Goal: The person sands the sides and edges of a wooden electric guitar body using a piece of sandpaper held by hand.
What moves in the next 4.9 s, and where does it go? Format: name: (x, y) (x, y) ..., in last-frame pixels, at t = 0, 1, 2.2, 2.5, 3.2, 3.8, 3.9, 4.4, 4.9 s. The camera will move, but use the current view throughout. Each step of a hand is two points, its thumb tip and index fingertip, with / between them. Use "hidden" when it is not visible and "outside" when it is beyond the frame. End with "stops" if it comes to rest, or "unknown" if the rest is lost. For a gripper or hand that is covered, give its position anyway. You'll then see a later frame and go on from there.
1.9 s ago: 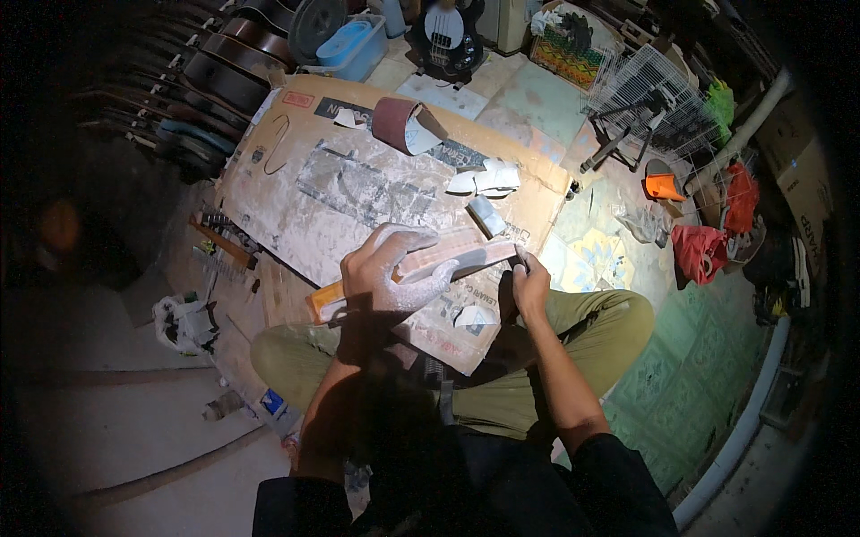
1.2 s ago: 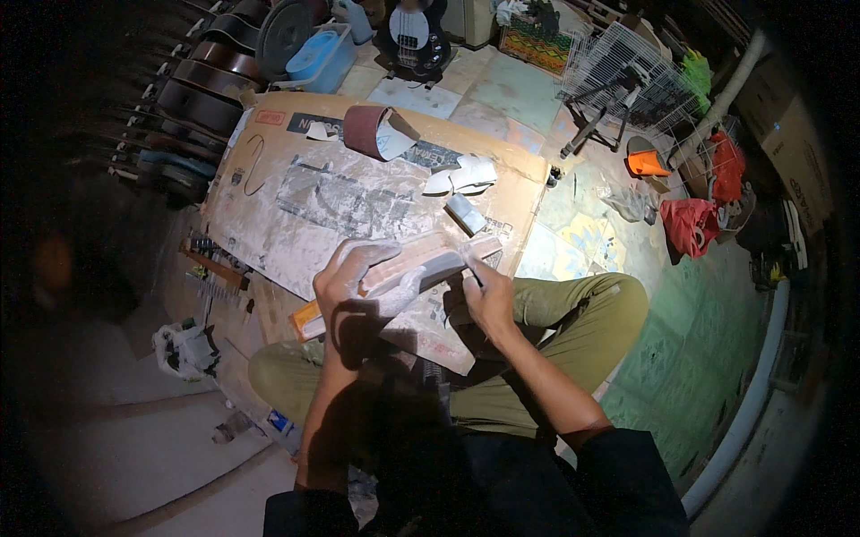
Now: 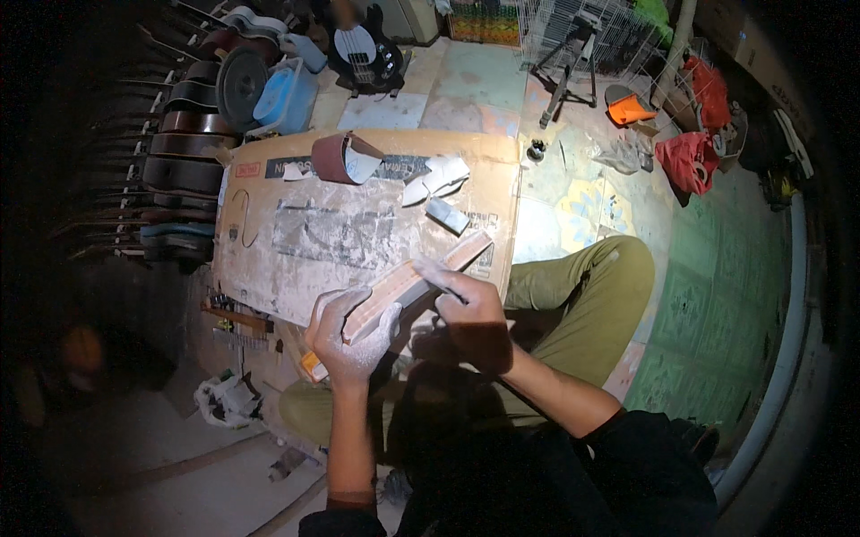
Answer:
wooden electric guitar body: (407, 285) (427, 285) (361, 312) (347, 320) (347, 272) (344, 271) (345, 270) (355, 267) (355, 271)
small gray sandpaper piece: (425, 268) (497, 243) (468, 288) (467, 360) (415, 377) (450, 302) stops
left hand: (390, 305)/(361, 293) (404, 309)/(379, 290) (242, 321)/(251, 307) (246, 302)/(262, 280) (343, 279)/(313, 260) (348, 281)/(319, 270) (352, 280)/(321, 269) (362, 275)/(332, 266) (362, 274)/(332, 264)
right hand: (444, 295)/(428, 267) (501, 251)/(495, 237) (459, 300)/(456, 279) (461, 380)/(452, 357) (412, 390)/(408, 376) (446, 314)/(454, 295) stops

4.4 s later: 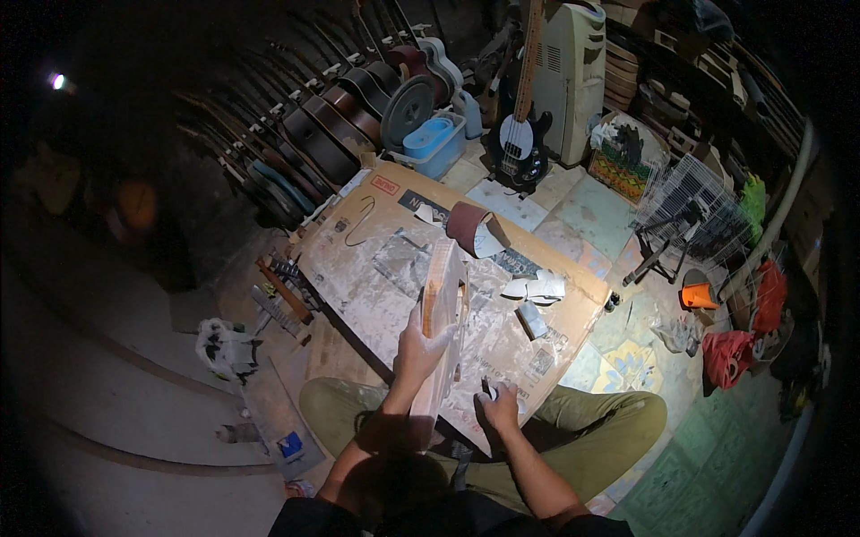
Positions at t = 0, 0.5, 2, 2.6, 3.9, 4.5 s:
wooden electric guitar body: (441, 320) (439, 322) (438, 319) (438, 315) (407, 314) (407, 314)
small gray sandpaper piece: (488, 389) (487, 389) (485, 388) (470, 362) (445, 336) (492, 340)
gray-blue sanding block: (531, 320) (531, 320) (531, 320) (531, 320) (535, 309) (509, 363)
left hand: (452, 328)/(430, 307) (453, 327)/(431, 306) (453, 329)/(425, 301) (447, 358)/(415, 315) (438, 336)/(438, 333) (475, 343)/(474, 334)
right hand: (479, 396)/(492, 385) (478, 396)/(491, 385) (477, 393)/(489, 383) (475, 381)/(470, 364) (534, 322)/(550, 303) (534, 332)/(500, 333)

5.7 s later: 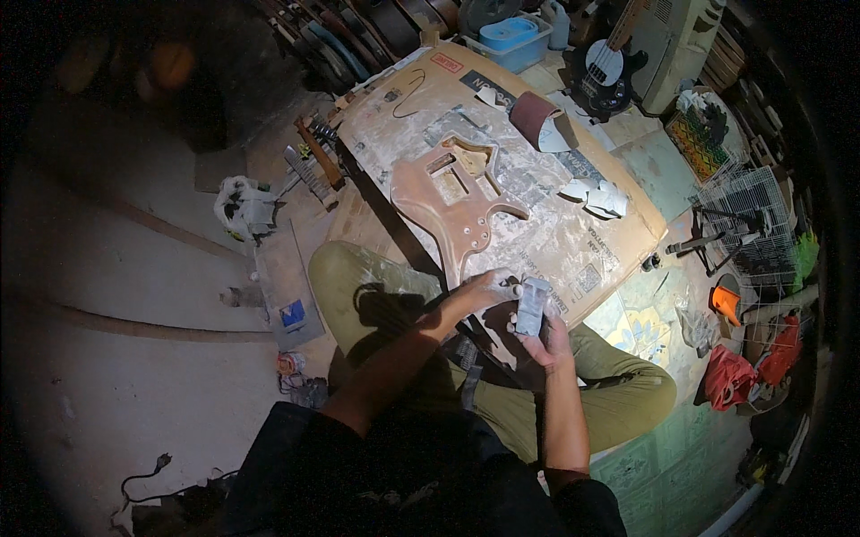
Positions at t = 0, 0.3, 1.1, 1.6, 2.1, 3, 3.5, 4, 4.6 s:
wooden electric guitar body: (450, 201) (447, 196) (483, 213) (521, 219) (533, 252) (529, 256) (525, 247) (535, 252) (538, 254)
small gray sandpaper piece: (532, 306) (538, 287) (557, 283) (570, 287) (637, 277) (617, 247) (592, 269) (639, 261) (629, 267)
gray-blue sanding block: (528, 315) (539, 294) (560, 286) (570, 291) (642, 279) (617, 243) (587, 261) (634, 256) (625, 261)
left hand: (520, 294)/(514, 284) (469, 265)/(433, 252) (407, 266)/(411, 231) (430, 248)/(451, 217) (463, 291)/(476, 249) (513, 327)/(507, 327) (510, 335)/(512, 334) (519, 360)/(516, 353) (519, 367)/(517, 358)
right hand: (546, 299)/(527, 289) (546, 281)/(536, 268) (550, 279)/(564, 268) (580, 280)/(574, 271) (630, 275)/(649, 258) (607, 255)/(630, 231) (600, 275)/(609, 259) (621, 275)/(631, 259) (613, 282)/(628, 264)

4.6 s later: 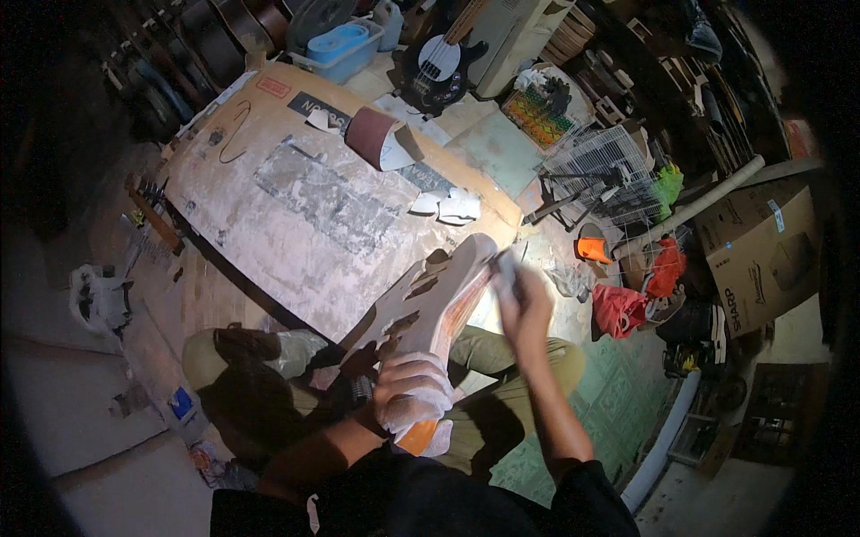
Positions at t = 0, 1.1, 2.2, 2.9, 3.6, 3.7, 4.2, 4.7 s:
wooden electric guitar body: (427, 318) (438, 314) (429, 315) (438, 336) (428, 336) (429, 336) (429, 336) (428, 316)
small gray sandpaper piece: (505, 274) (505, 271) (489, 279) (480, 333) (507, 290) (488, 307) (499, 285) (501, 285)
gray-blue sanding block: (505, 277) (507, 274) (491, 283) (480, 337) (510, 292) (490, 309) (499, 287) (503, 289)
left hand: (444, 421)/(436, 412) (409, 413)/(415, 399) (400, 407)/(402, 397) (453, 443)/(448, 431) (447, 440)/(445, 421) (450, 437)/(446, 422) (447, 441)/(443, 428) (421, 403)/(407, 392)
right hand: (493, 293)/(504, 271) (473, 290)/(488, 276) (475, 299)/(484, 286) (491, 337)/(499, 319) (510, 316)/(510, 289) (499, 329)/(494, 300) (499, 306)/(492, 283) (485, 306)/(498, 285)

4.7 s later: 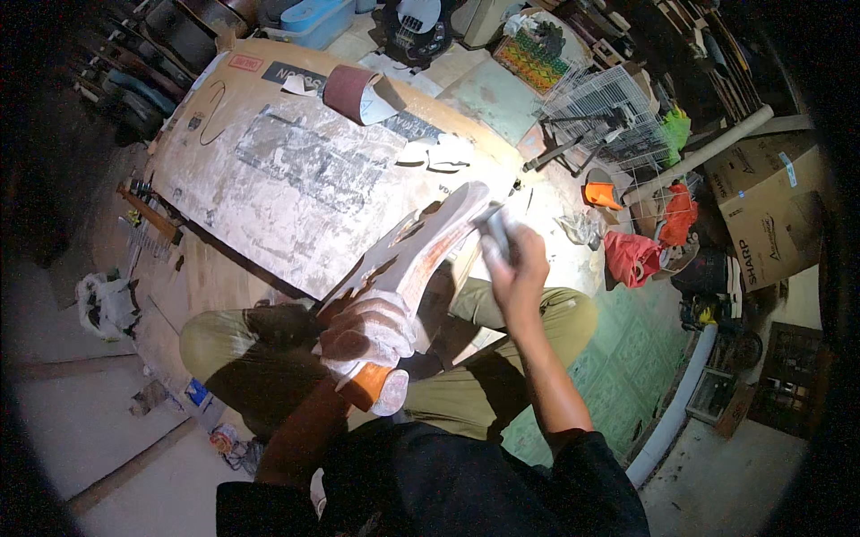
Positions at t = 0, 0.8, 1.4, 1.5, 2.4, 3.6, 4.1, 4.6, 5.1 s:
wooden electric guitar body: (410, 268) (409, 271) (414, 277) (415, 278) (407, 276) (415, 277) (414, 272) (416, 274) (435, 276)
small gray sandpaper piece: (494, 231) (488, 254) (509, 235) (500, 239) (471, 269) (494, 241) (482, 234) (502, 217) (520, 221)
gray-blue sanding block: (497, 235) (488, 258) (510, 237) (501, 241) (471, 273) (496, 244) (484, 239) (503, 220) (521, 224)
left hand: (409, 365)/(394, 354) (420, 389)/(407, 377) (431, 369)/(433, 359) (434, 366)/(438, 353) (413, 344)/(416, 335) (414, 362)/(416, 347) (400, 347)/(407, 337) (400, 340)/(408, 333) (426, 365)/(429, 360)
right hand: (479, 255)/(491, 230) (487, 256)/(496, 238) (497, 243)/(508, 226) (483, 261)/(495, 242) (479, 271)/(481, 255) (497, 248)/(505, 229) (482, 240)/(496, 211) (494, 227)/(510, 204) (505, 226)/(516, 211)

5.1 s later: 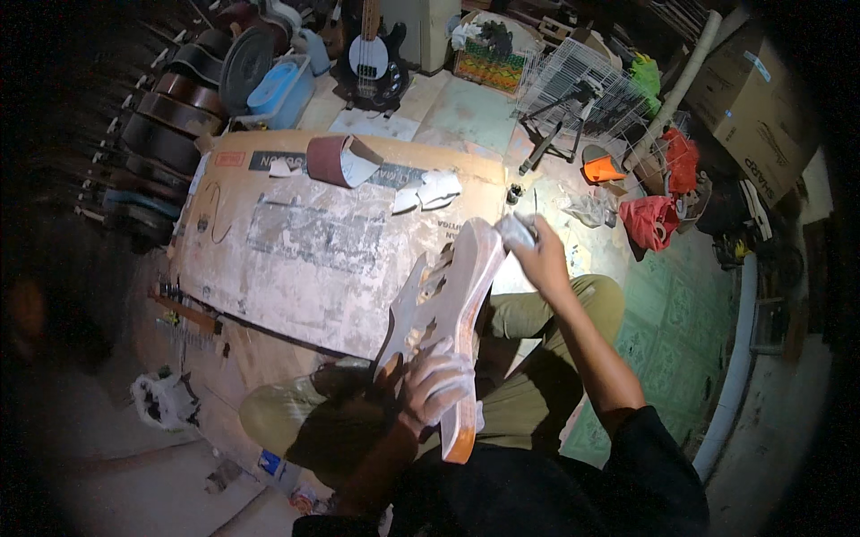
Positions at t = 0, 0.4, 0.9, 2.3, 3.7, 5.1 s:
wooden electric guitar body: (446, 311) (440, 310) (428, 303) (420, 307) stops
small gray sandpaper piece: (515, 232) (500, 257) (481, 256) (473, 259) (470, 261) (447, 295)
gray-blue sanding block: (516, 235) (502, 260) (482, 259) (474, 263) (471, 264) (449, 299)
left hand: (460, 393)/(460, 389) (456, 396)/(452, 391) (439, 388)/(435, 382) (424, 374)/(420, 369) (420, 367)/(414, 367) (410, 358)/(404, 362)
right hand: (501, 242)/(509, 224) (496, 257)/(510, 237) (484, 264)/(495, 235) (480, 268)/(488, 242) (473, 266)/(481, 243) (450, 319)/(453, 299)

